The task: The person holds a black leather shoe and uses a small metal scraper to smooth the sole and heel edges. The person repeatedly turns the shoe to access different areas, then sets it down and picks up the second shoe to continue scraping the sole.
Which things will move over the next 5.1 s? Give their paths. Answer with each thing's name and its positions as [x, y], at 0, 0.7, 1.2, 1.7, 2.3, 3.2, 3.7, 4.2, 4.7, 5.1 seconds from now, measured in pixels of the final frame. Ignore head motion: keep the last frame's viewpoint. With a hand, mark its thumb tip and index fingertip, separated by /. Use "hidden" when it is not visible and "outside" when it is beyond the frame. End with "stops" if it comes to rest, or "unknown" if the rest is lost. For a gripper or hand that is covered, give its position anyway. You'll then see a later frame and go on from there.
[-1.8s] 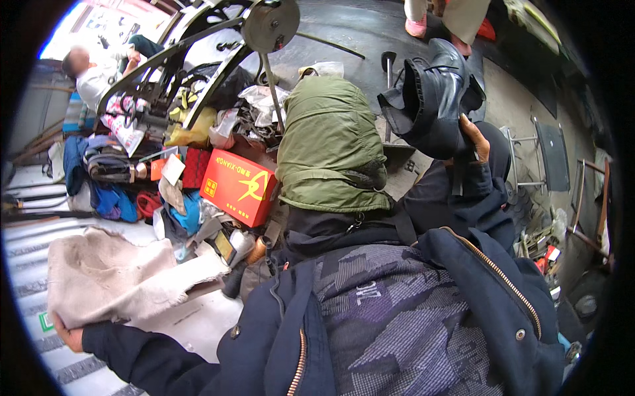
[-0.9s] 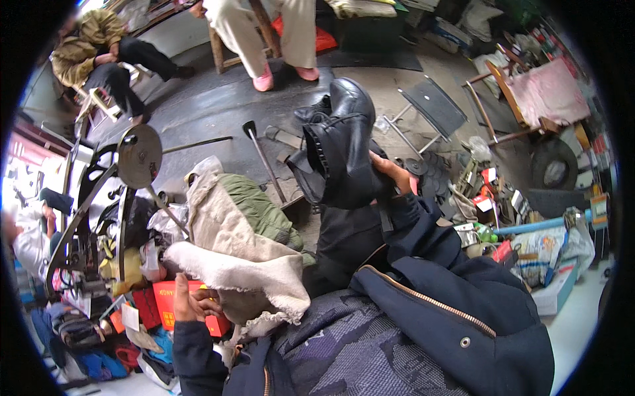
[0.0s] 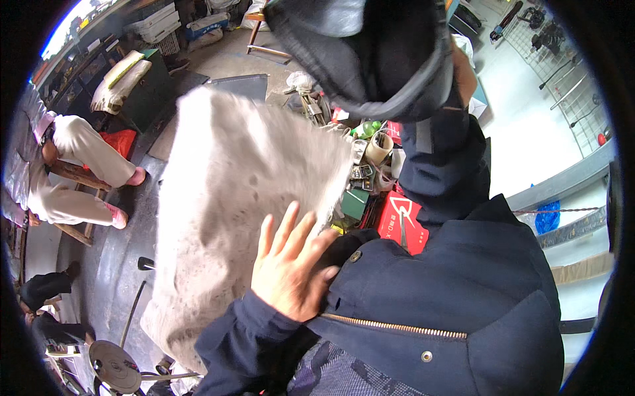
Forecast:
black leather ankle boot: [362, 49] [161, 261] [173, 277] [185, 284] [170, 255] [172, 254] [149, 272] [191, 300] [182, 304] [182, 306]
beige stained cloth: [233, 208] [213, 302] stops
flat metal scraper blade: hidden hidden hidden hidden [334, 188] [206, 209] [183, 224] [189, 213] [167, 238] [176, 244]
left hand: [329, 271]/[331, 232] [210, 270]/[210, 261] [216, 285]/[206, 277] [217, 312]/[195, 301] [184, 276]/[168, 260] [198, 283]/[171, 266] [149, 287]/[138, 268] [179, 312]/[178, 299] [175, 321]/[174, 306] [172, 324]/[175, 307]
right hand: [392, 78]/[417, 31] [186, 303]/[184, 267] [320, 180]/[325, 181] [333, 199]/[346, 197] [335, 200]/[347, 193] [200, 217]/[190, 218] [180, 233]/[170, 233] [186, 174]/[167, 209] [155, 224]/[154, 228] [161, 222]/[158, 237]

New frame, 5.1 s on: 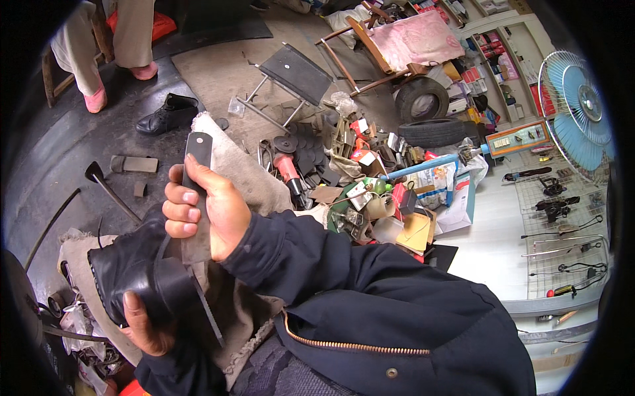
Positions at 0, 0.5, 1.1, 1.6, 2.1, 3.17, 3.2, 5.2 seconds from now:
black leather ankle boot: [144, 274] [151, 275] [157, 266] [148, 264] [137, 252] stops
left hand: [125, 297]/[129, 268] [129, 296]/[126, 261] [131, 261]/[131, 241] [120, 256]/[127, 240] [105, 248]/[120, 228] [106, 248]/[115, 232] [106, 248]/[115, 233] [114, 260]/[105, 235]
right hand: [193, 153]/[177, 171] [195, 153]/[184, 176] [201, 150]/[188, 172] [197, 145]/[179, 166] [202, 143]/[184, 159] [207, 147]/[191, 167] [207, 147]/[191, 167] [206, 140]/[202, 173]

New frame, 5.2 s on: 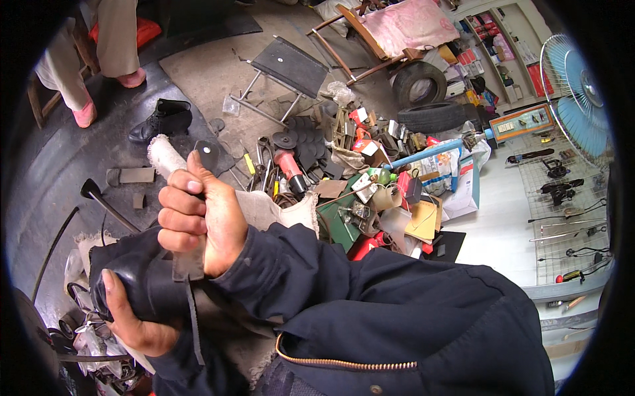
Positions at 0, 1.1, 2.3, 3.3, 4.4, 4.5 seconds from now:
black leather ankle boot: [141, 277] [145, 278] [138, 275] [139, 271] [148, 262] [142, 258]
flat metal scraper blade: [197, 211] [200, 211] [197, 207] [187, 213] [255, 189] [247, 203]
left hand: [119, 286]/[106, 261] [109, 274]/[115, 255] [106, 269]/[112, 250] [114, 262]/[115, 241] [93, 242]/[111, 238] [86, 244]/[103, 242]
right hand: [200, 151]/[199, 188] [206, 147]/[203, 195] [199, 160]/[203, 228] [184, 165]/[186, 229] [259, 124]/[237, 189] [213, 170]/[201, 210]

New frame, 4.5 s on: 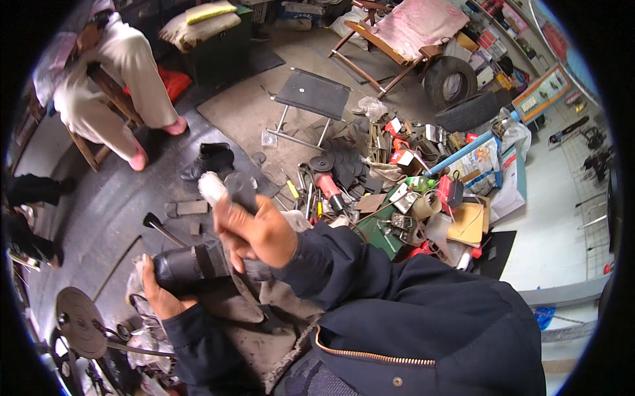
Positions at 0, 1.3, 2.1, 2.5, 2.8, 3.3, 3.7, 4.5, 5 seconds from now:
black leather ankle boot: [189, 267] [207, 309] [190, 294] [176, 283] [179, 287] [186, 278] [187, 274] [189, 273] [191, 271]
flat metal scraper blade: [248, 223] [285, 221] [205, 218] [192, 204] [202, 213] [205, 209] [206, 208] [210, 204] [211, 203]
left hand: [145, 256]/[159, 255] [157, 294]/[175, 268] [147, 289]/[165, 266] [125, 277]/[144, 252] [141, 282]/[155, 258] [152, 269]/[165, 252] [155, 267]/[168, 249] [156, 261]/[169, 246] [163, 260]/[175, 247]
right hand: [219, 203]/[219, 229] [306, 150]/[256, 176] [206, 168]/[185, 177] [197, 152]/[174, 160] [198, 165]/[183, 176] [203, 161]/[193, 176] [204, 162]/[194, 176] [211, 156]/[200, 172] [213, 154]/[202, 172]

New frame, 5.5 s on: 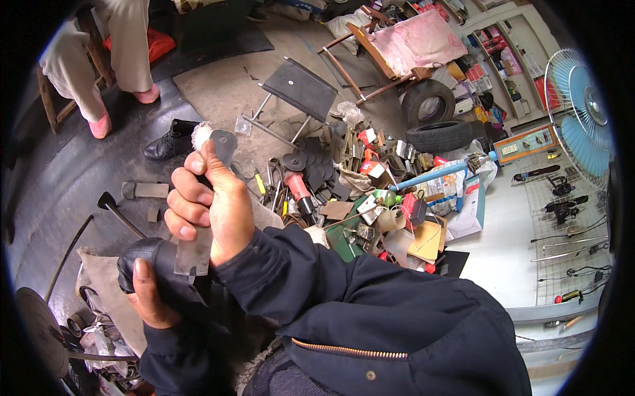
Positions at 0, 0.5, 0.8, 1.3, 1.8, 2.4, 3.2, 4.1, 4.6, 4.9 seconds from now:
black leather ankle boot: [171, 277] [173, 272] [175, 272] [175, 268] [177, 269] [176, 270] [181, 271] [200, 262] [199, 254] [201, 252]
flat metal scraper blade: [206, 203] [206, 204] [207, 201] [204, 204] [207, 202] [207, 201] [214, 184] [241, 166] [232, 166] [236, 166]
left hand: [137, 264]/[153, 244] [141, 259]/[153, 244] [142, 257]/[154, 241] [142, 253]/[153, 239] [146, 252]/[157, 242] [148, 247]/[159, 249] [147, 229]/[151, 218] [173, 211]/[178, 208] [176, 210]/[181, 205] [180, 204]/[186, 201]
right hand: [218, 137]/[200, 166] [214, 138]/[198, 168] [216, 136]/[200, 167] [209, 140]/[200, 167] [209, 138]/[204, 171] [208, 137]/[201, 170] [226, 131]/[213, 158] [255, 125]/[232, 128] [239, 124]/[219, 133] [244, 123]/[219, 129]

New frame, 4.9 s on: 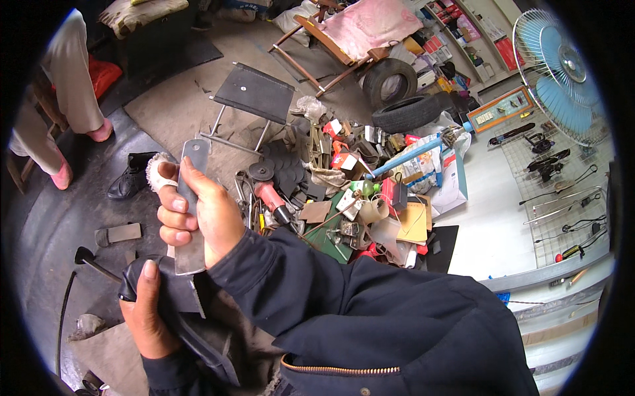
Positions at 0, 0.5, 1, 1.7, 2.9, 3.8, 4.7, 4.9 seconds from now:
flat metal scraper blade: [192, 206] [193, 205] [194, 203] [192, 201] [213, 215] [210, 216] [206, 236] [204, 239]
left hand: [145, 264]/[152, 254] [147, 260]/[155, 264] [149, 259]/[154, 256] [150, 257]/[157, 260] [153, 259]/[158, 261] [152, 258]/[159, 263] stops
right hand: [190, 154]/[165, 168] [191, 154]/[163, 169] [190, 153]/[163, 169] [188, 147]/[163, 172] [215, 167]/[195, 202] [221, 145]/[201, 179] [201, 160]/[192, 209] [194, 170]/[192, 220]

